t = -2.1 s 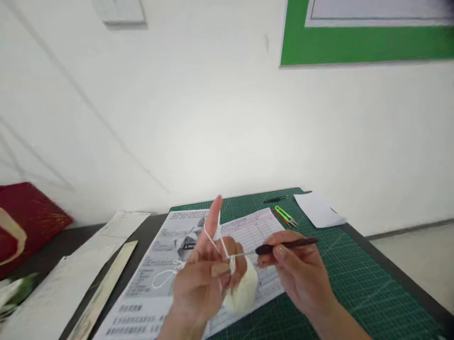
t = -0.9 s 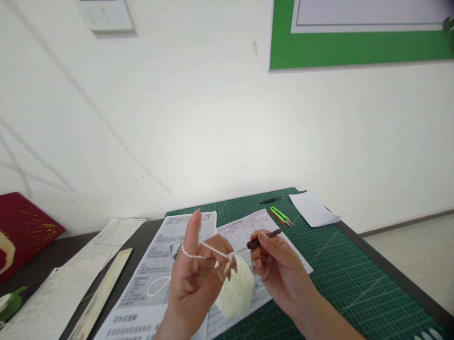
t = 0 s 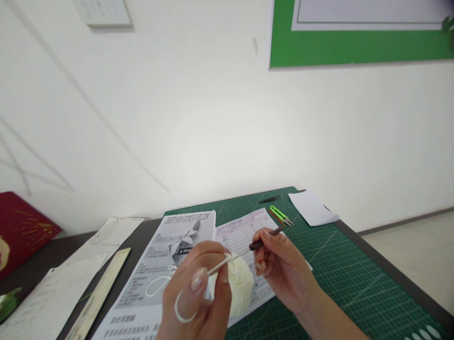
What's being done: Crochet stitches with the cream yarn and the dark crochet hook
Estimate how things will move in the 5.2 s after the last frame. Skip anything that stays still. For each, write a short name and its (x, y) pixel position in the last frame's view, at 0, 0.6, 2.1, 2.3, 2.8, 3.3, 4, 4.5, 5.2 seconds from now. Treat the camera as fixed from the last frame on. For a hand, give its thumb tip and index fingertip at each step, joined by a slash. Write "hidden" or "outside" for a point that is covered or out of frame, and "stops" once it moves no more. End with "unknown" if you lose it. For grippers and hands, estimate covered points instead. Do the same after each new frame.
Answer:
dark crochet hook: (260, 243) (265, 238) (266, 280) (269, 277) (266, 248) (267, 244) (268, 246) stops
cream yarn crochet piece: (228, 261) (233, 255) (235, 250) (233, 254) (223, 257) (222, 258) (222, 262) stops
left hand: (223, 277)/(194, 275) (226, 251)/(192, 205) (230, 245)/(197, 209) (229, 255)/(213, 211) (216, 258)/(206, 205) (214, 260)/(201, 204) (213, 262)/(208, 206) (214, 263)/(209, 205) (213, 263)/(212, 205)
right hand: (261, 232)/(255, 241) (265, 233)/(258, 232) (256, 272)/(241, 258) (259, 275)/(247, 268) (267, 251)/(263, 242) (268, 246)/(265, 238) (271, 251)/(269, 242) (274, 253)/(271, 246) (274, 249)/(270, 242)

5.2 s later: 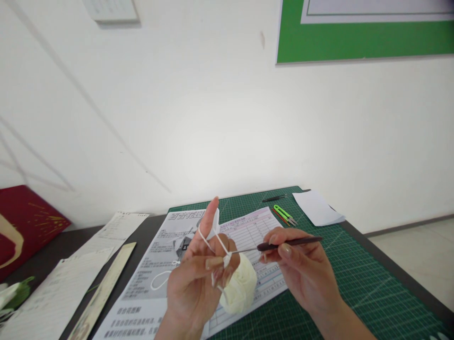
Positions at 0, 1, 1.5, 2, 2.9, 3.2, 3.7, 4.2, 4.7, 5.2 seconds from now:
dark crochet hook: (279, 245) (270, 236) (265, 239) (267, 240) (276, 244) (272, 248) (275, 252) (278, 256) (273, 257) (275, 250)
cream yarn crochet piece: (226, 261) (237, 259) (245, 251) (250, 252) (254, 260) (254, 261) (257, 266) (260, 269) (254, 271) (240, 261)
left hand: (219, 260)/(217, 202) (234, 259)/(222, 206) (241, 255)/(229, 207) (251, 249)/(238, 206) (243, 261)/(239, 207) (251, 260)/(242, 208) (237, 268)/(231, 203) (229, 283)/(249, 215) (249, 268)/(239, 209) (239, 260)/(235, 209)
right hand: (282, 248)/(278, 241) (270, 229)/(263, 233) (263, 239)/(258, 235) (254, 245)/(253, 235) (262, 256)/(261, 249) (258, 260)/(258, 254) (268, 264)/(266, 261) (272, 269)/(272, 266) (263, 273)/(262, 269) (266, 254)/(259, 251)

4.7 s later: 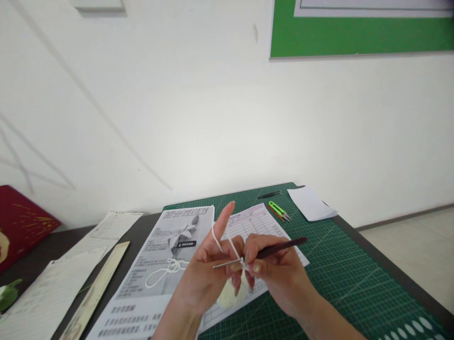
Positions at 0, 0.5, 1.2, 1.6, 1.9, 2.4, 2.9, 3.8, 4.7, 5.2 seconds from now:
dark crochet hook: (262, 253) (265, 246) (265, 252) (261, 259) (261, 257) (263, 261) (268, 265) (275, 267) (276, 264) (279, 268)
cream yarn crochet piece: (244, 267) (231, 258) (234, 265) (239, 265) (240, 265) (242, 267) (243, 268) (243, 266) (244, 272) (246, 274)
left hand: (239, 265)/(230, 206) (230, 257)/(227, 206) (227, 262)/(226, 204) (229, 261)/(225, 204) (231, 259)/(224, 203) (232, 259)/(226, 203) (235, 261)/(225, 204) (228, 261)/(229, 205) (227, 268)/(230, 205) (229, 273)/(231, 207)
right hand: (252, 269)/(251, 265) (256, 250)/(250, 248) (258, 260)/(248, 255) (248, 277)/(242, 258) (247, 271)/(243, 255) (240, 274)/(242, 262) (242, 274)/(246, 262) (245, 273)/(253, 266) (243, 281)/(263, 285) (246, 286)/(269, 292)

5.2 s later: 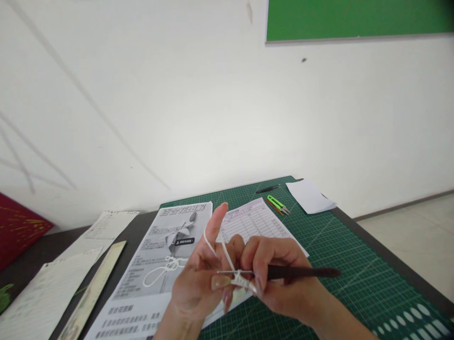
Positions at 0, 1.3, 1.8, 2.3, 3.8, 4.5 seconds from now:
dark crochet hook: (278, 272) (278, 272) (278, 271) (278, 271) (277, 268) (279, 281)
cream yarn crochet piece: (242, 281) (245, 284) (246, 286) (245, 284) (242, 279) (239, 268)
left hand: (224, 281)/(225, 207) (228, 285)/(225, 209) (229, 283)/(226, 212) (226, 278)/(225, 211) (223, 278)/(222, 211) (233, 262)/(222, 212)
right hand: (243, 293)/(268, 300) (248, 315)/(272, 302) (244, 295)/(273, 297) (246, 294)/(273, 297) (250, 290)/(269, 298) (235, 274)/(250, 281)

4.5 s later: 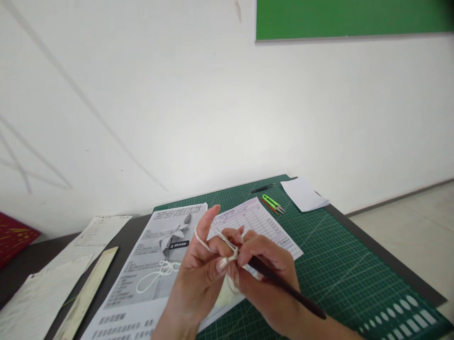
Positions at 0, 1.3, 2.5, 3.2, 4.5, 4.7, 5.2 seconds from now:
dark crochet hook: (270, 274) (255, 257) (248, 241) (255, 243) (257, 244) stops
cream yarn crochet piece: (232, 263) (220, 264) (214, 253) (223, 249) (229, 254) stops
left hand: (226, 258)/(214, 210) (208, 261)/(209, 209) (211, 256)/(216, 212) (220, 249)/(214, 205) (227, 255)/(221, 206) (226, 254)/(221, 205) (217, 252)/(219, 205)
right hand: (228, 270)/(242, 276) (244, 266)/(252, 261) (245, 241)/(248, 240) (239, 245)/(234, 237) (230, 259)/(233, 244) (232, 263)/(235, 238) (230, 258)/(245, 242)

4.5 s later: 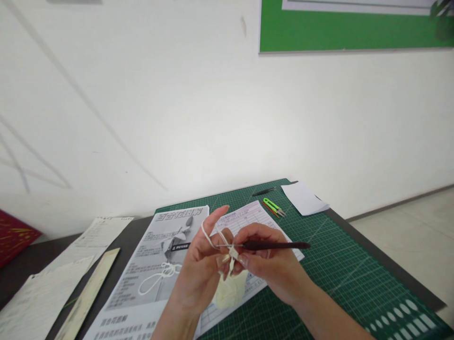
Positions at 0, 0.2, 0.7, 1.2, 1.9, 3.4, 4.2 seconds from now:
cream yarn crochet piece: (233, 255) (234, 257) (232, 256) (231, 257) (233, 253) (215, 248) (232, 238)
left hand: (231, 256)/(225, 208) (230, 255)/(226, 208) (222, 253)/(223, 208) (223, 252)/(223, 207) (226, 248)/(221, 205) (209, 249)/(199, 208) (232, 238)/(223, 204)
right hand: (235, 260)/(238, 246) (236, 264)/(239, 240) (235, 259)/(249, 244) (232, 260)/(254, 242) (231, 254)/(254, 247) (255, 245)/(252, 238) (239, 236)/(235, 231)

